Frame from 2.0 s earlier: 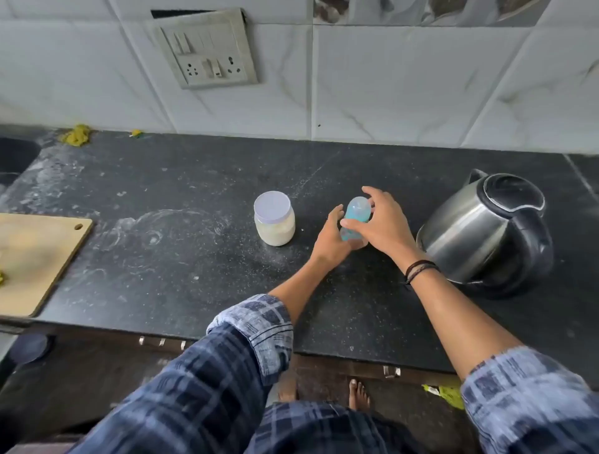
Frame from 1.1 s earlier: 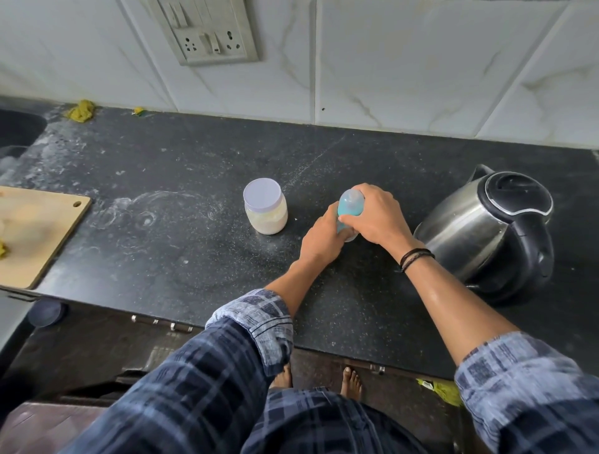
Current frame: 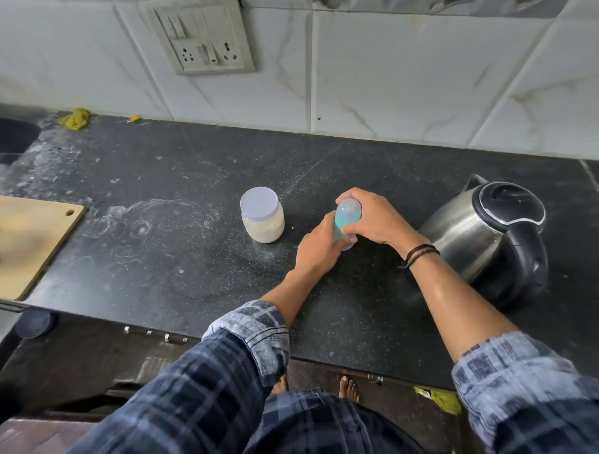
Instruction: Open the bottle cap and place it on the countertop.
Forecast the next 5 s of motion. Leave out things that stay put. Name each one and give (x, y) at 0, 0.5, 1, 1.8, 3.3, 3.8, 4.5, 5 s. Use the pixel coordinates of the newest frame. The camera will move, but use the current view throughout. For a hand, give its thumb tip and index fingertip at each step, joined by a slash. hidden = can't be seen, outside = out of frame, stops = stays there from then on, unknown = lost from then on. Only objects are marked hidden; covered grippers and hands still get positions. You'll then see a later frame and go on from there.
teal and clear baby bottle cap: (348, 212) (345, 212) (345, 213) (343, 214) (344, 212) (345, 211) (343, 212) (382, 198)
right hand: (344, 232)/(339, 203) (340, 230)/(335, 200) (336, 231)/(336, 205) (337, 229)/(336, 204) (342, 228)/(339, 194) (338, 228)/(340, 198) (342, 225)/(335, 206) (369, 197)/(375, 184)

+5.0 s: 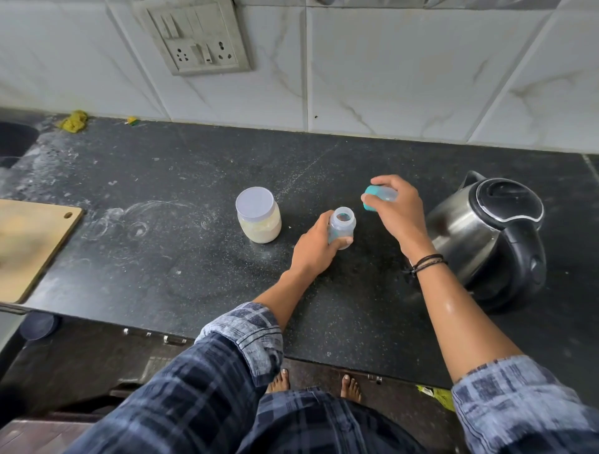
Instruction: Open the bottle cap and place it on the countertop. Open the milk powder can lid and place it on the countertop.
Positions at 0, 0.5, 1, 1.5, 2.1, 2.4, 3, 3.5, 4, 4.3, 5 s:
teal and clear baby bottle cap: (378, 197) (372, 227) (368, 227) stops
left hand: (348, 238)/(334, 212) (347, 239)/(334, 214) (350, 240)/(333, 213) (328, 245)/(308, 220) (259, 242)/(231, 220) (272, 236)/(239, 202) (269, 226)/(249, 197) stops
right hand: (365, 195)/(371, 182) (360, 236)/(373, 219) (359, 245)/(366, 221) (353, 219)/(352, 203) (250, 209)/(266, 183) (242, 212)/(262, 185) (242, 216)/(264, 187) (245, 217)/(261, 186) (238, 216)/(260, 188) (241, 218)/(260, 189) (252, 226)/(252, 184)

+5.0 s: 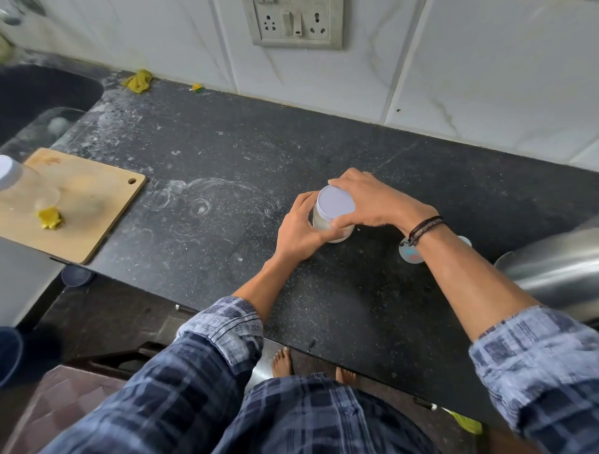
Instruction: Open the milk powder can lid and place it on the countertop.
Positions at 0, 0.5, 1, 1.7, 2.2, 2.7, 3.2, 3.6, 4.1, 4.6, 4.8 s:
lavender milk powder jar lid: (335, 202) (335, 198) (333, 200) (334, 200) (334, 198) (333, 199) (333, 198) (333, 199) (333, 191) (361, 187) (368, 221)
right hand: (331, 227)/(332, 179) (325, 217)/(332, 173) (328, 218)/(330, 177) (335, 221)/(327, 174) (328, 216)/(327, 172) (333, 218)/(324, 174) (325, 218)/(322, 175) (327, 216)/(318, 181) (327, 208)/(317, 174) (346, 201)/(356, 161) (355, 235)/(368, 199)

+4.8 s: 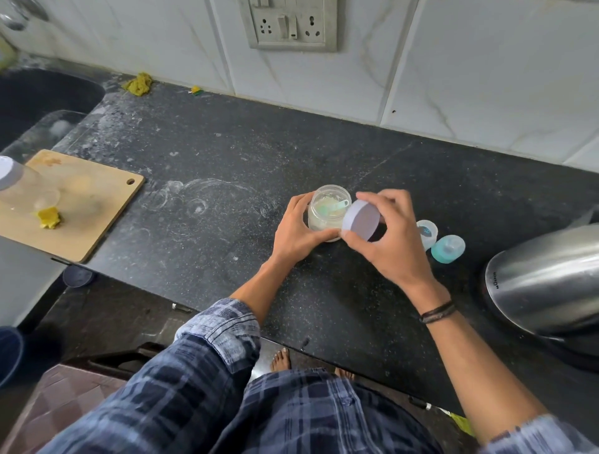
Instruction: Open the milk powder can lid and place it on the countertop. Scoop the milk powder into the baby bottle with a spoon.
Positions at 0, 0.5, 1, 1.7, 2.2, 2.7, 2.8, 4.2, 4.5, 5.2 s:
lavender milk powder jar lid: (360, 220) (357, 261) (356, 265) stops
right hand: (347, 233)/(360, 198) (348, 281)/(371, 256) (347, 289)/(368, 258) (347, 198)/(342, 195) (342, 194)/(344, 192) (339, 190)/(337, 191) (338, 191)/(336, 192) (348, 201)/(346, 198) (349, 203)/(348, 201) (362, 200)/(356, 202)

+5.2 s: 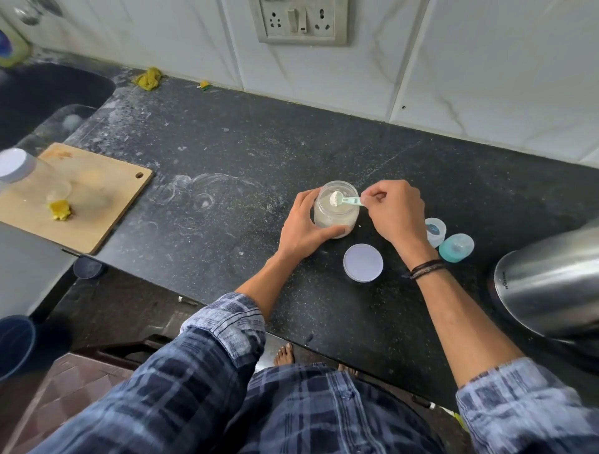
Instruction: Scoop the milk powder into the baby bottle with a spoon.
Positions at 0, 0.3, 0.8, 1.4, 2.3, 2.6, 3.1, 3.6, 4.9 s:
small mint green measuring spoon: (346, 199) (340, 200) (327, 205) (330, 205) (345, 203) (347, 201) (382, 202) (452, 223) (454, 229)
left hand: (348, 228)/(326, 190) (347, 227)/(326, 190) (350, 226)/(327, 190) (349, 227)/(326, 190) (349, 228)/(326, 191) (348, 228)/(326, 190) (352, 218)/(326, 181) (416, 250)/(405, 210) (435, 249)/(427, 217)
right hand: (369, 196)/(363, 198) (356, 190)/(349, 194) (337, 196)/(334, 202) (338, 199)/(335, 195) (364, 207)/(366, 201) (362, 207)/(362, 211) (395, 207)/(395, 211) (465, 234)/(463, 240) (470, 236)/(467, 242)

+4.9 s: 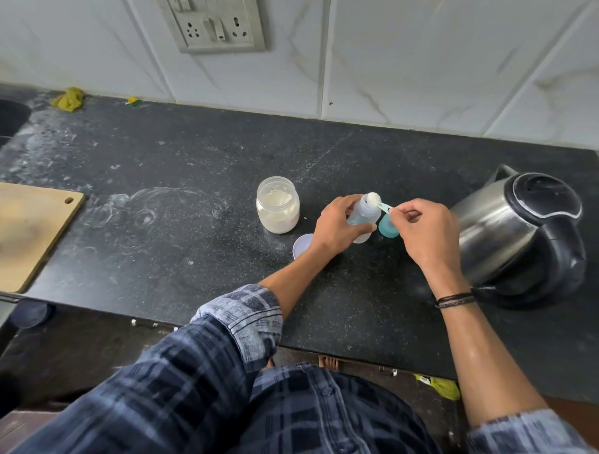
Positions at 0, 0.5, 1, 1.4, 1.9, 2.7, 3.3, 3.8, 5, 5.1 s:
small mint green measuring spoon: (382, 205) (381, 205) (381, 206) (381, 206) (381, 206) (381, 200) (387, 196) (389, 194) (278, 185) (278, 188)
left hand: (372, 227)/(361, 200) (374, 228)/(360, 200) (372, 228)/(359, 200) (373, 228)/(360, 201) (372, 228)/(362, 201) (371, 227)/(360, 199) (371, 223)/(360, 196) (370, 224)/(359, 195) (279, 211)/(265, 207) (279, 212)/(252, 198)
right hand: (395, 209)/(394, 215) (392, 210)/(394, 215) (392, 212)/(392, 214) (392, 211)/(392, 213) (392, 213)/(392, 214) (396, 209)/(396, 210) (403, 202)/(402, 201) (406, 202)/(406, 203) (284, 173)/(284, 173) (279, 178)/(280, 176)

